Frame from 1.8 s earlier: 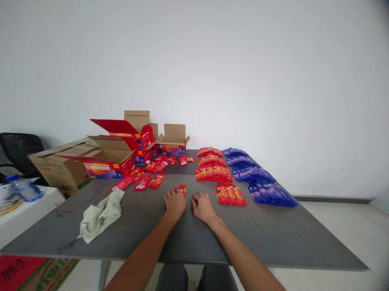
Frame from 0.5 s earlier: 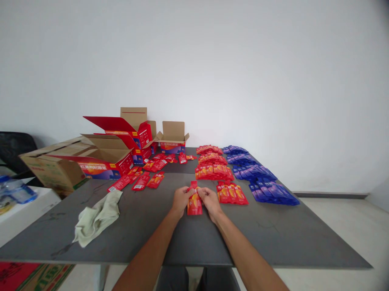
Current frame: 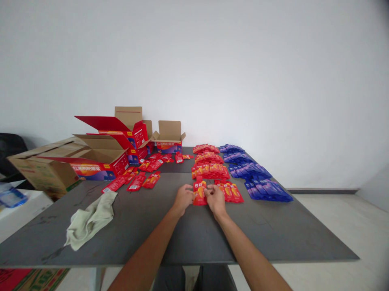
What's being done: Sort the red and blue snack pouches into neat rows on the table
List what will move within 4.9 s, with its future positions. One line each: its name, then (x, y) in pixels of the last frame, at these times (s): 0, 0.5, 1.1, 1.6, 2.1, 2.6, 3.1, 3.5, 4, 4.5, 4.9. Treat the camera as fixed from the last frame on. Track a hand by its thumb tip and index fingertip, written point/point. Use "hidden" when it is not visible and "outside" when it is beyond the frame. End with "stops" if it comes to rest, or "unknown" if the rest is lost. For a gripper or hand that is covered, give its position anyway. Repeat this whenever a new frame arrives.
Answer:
red snack pouch: (200, 194) (214, 192) (214, 191) (212, 192) stops
red snack pouch: (151, 181) (151, 181) (151, 181) (151, 181) (151, 181) (159, 179) (174, 187) (175, 183) (177, 182) (173, 189) (174, 194)
left hand: (197, 196)/(194, 188) (212, 192)/(213, 188) (212, 193)/(213, 195) (202, 192)/(203, 189) (168, 190)/(168, 184) (163, 185)/(164, 182) (171, 187)/(171, 182) (175, 181)/(175, 179) (181, 190)/(179, 181) (172, 180)/(171, 180) (173, 179)/(173, 182)
right hand: (205, 188)/(206, 188) (221, 197)/(218, 189) (219, 200)/(218, 190) (206, 194)/(206, 185) (174, 192)/(173, 184) (173, 190)/(172, 183) (178, 192)/(175, 186) (179, 186)/(179, 182) (179, 186)/(180, 185) (177, 194)/(178, 192) (175, 185)/(176, 191)

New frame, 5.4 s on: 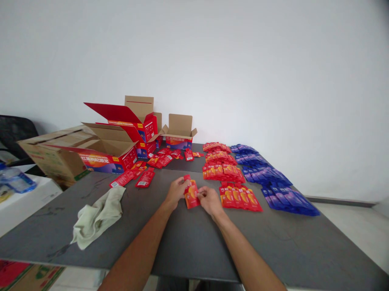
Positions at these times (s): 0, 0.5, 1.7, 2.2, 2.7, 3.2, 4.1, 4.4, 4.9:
red snack pouch: (191, 194) (215, 194) (217, 192) (218, 196) (218, 196) (218, 196) hidden hidden hidden
red snack pouch: (146, 178) (146, 178) (146, 178) (146, 178) (148, 178) (173, 181) (195, 192) (196, 196) (198, 198)
left hand: (191, 181)/(190, 180) (218, 201)/(219, 191) (211, 201)/(215, 190) (174, 190)/(174, 183) (159, 187)/(155, 183) (174, 186)/(175, 187) (194, 202)/(195, 192) (193, 205)/(196, 195) (196, 207)/(198, 197)
right hand: (198, 194)/(197, 193) (223, 197)/(219, 194) (218, 205)/(218, 191) (188, 194)/(185, 184) (176, 194)/(173, 185) (184, 193)/(182, 187) (201, 181)/(199, 182) (202, 179)/(201, 181) (203, 179)/(203, 182)

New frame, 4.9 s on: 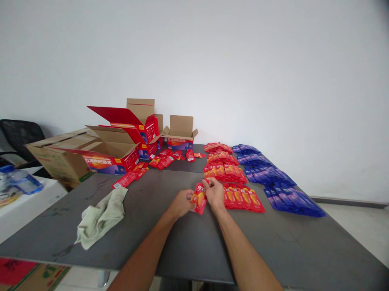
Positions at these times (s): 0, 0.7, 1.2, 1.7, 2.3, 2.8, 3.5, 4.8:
red snack pouch: (199, 199) (213, 197) stops
pile of red snack pouches: (161, 162) (161, 162) (161, 162) (161, 162) (161, 162) (152, 163) (164, 168) (161, 213)
left hand: (197, 208)/(199, 198) (216, 200)/(210, 189) (213, 201)/(212, 197) (200, 196)/(200, 187) (151, 174)/(150, 167) (149, 168)/(145, 163) (160, 167)/(156, 162) (155, 200)/(159, 189)
right hand: (203, 180)/(204, 183) (220, 200)/(215, 191) (218, 209)/(215, 194) (205, 197)/(203, 189) (161, 179)/(160, 173) (157, 157)/(158, 154) (161, 157)/(163, 155) (167, 187)/(164, 183)

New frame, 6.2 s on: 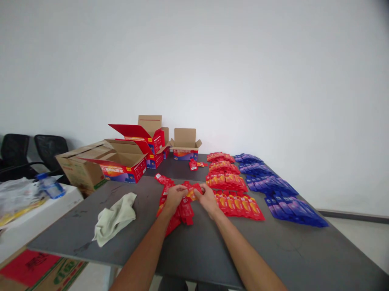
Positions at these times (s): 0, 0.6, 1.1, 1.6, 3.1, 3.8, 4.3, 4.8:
red snack pouch: (191, 191) (205, 192) (204, 190) (202, 193) (252, 204) (254, 207) stops
left hand: (188, 191)/(188, 189) (199, 188)/(197, 188) (197, 185)/(196, 186) (198, 187)/(197, 189) (254, 216)/(252, 204) (257, 217)/(252, 207) (226, 212)/(225, 202) (190, 209)/(191, 203)
right hand: (195, 189)/(196, 189) (213, 187)/(216, 195) (208, 190)/(210, 195) (204, 194)/(208, 199) (259, 218)/(260, 205) (262, 220)/(259, 209) (237, 213)/(233, 203) (196, 231)/(188, 212)

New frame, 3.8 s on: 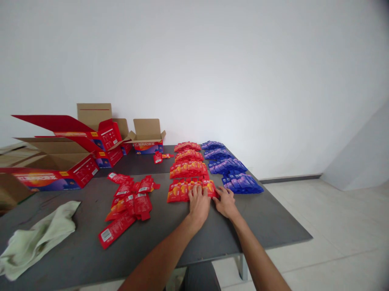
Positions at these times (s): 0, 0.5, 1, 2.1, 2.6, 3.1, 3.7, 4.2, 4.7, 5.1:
red snack pouch: (142, 206) (142, 206) hidden (157, 198) (165, 193) (187, 185) (202, 185) (204, 187) (199, 187) (204, 188)
left hand: (210, 197)/(207, 189) (181, 199)/(181, 190) (144, 204)/(147, 197) (159, 199)/(160, 196) (165, 202)/(162, 197) (188, 199)/(188, 187) (203, 197)/(200, 188) (204, 198)/(200, 190) (197, 196)/(195, 188) (167, 192)/(167, 186)
right hand: (215, 198)/(214, 189) (193, 197)/(190, 188) (149, 224)/(142, 207) (161, 188)/(162, 189) (167, 187)/(171, 186) (191, 194)/(192, 182) (210, 197)/(206, 186) (209, 198)/(207, 185) (201, 195)/(199, 183) (175, 191)/(169, 186)

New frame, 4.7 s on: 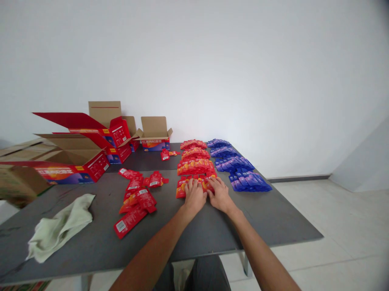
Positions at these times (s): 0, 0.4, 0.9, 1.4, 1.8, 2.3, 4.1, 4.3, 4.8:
red snack pouch: (155, 179) (155, 179) (155, 177) (155, 178) (166, 173) (169, 175) (202, 181) (204, 182) (204, 183)
left hand: (206, 193)/(203, 185) (176, 188)/(176, 182) (161, 185)/(158, 181) (151, 182)/(154, 182) (159, 183)/(162, 179) (171, 185)/(169, 182) unknown
right hand: (210, 192)/(207, 180) (184, 187)/(179, 182) (172, 188)/(166, 187) (173, 186)/(166, 184) (170, 183)/(169, 179) (170, 182)/(171, 185) (206, 191)/(205, 181) (210, 192)/(207, 183) (210, 193)/(206, 184)

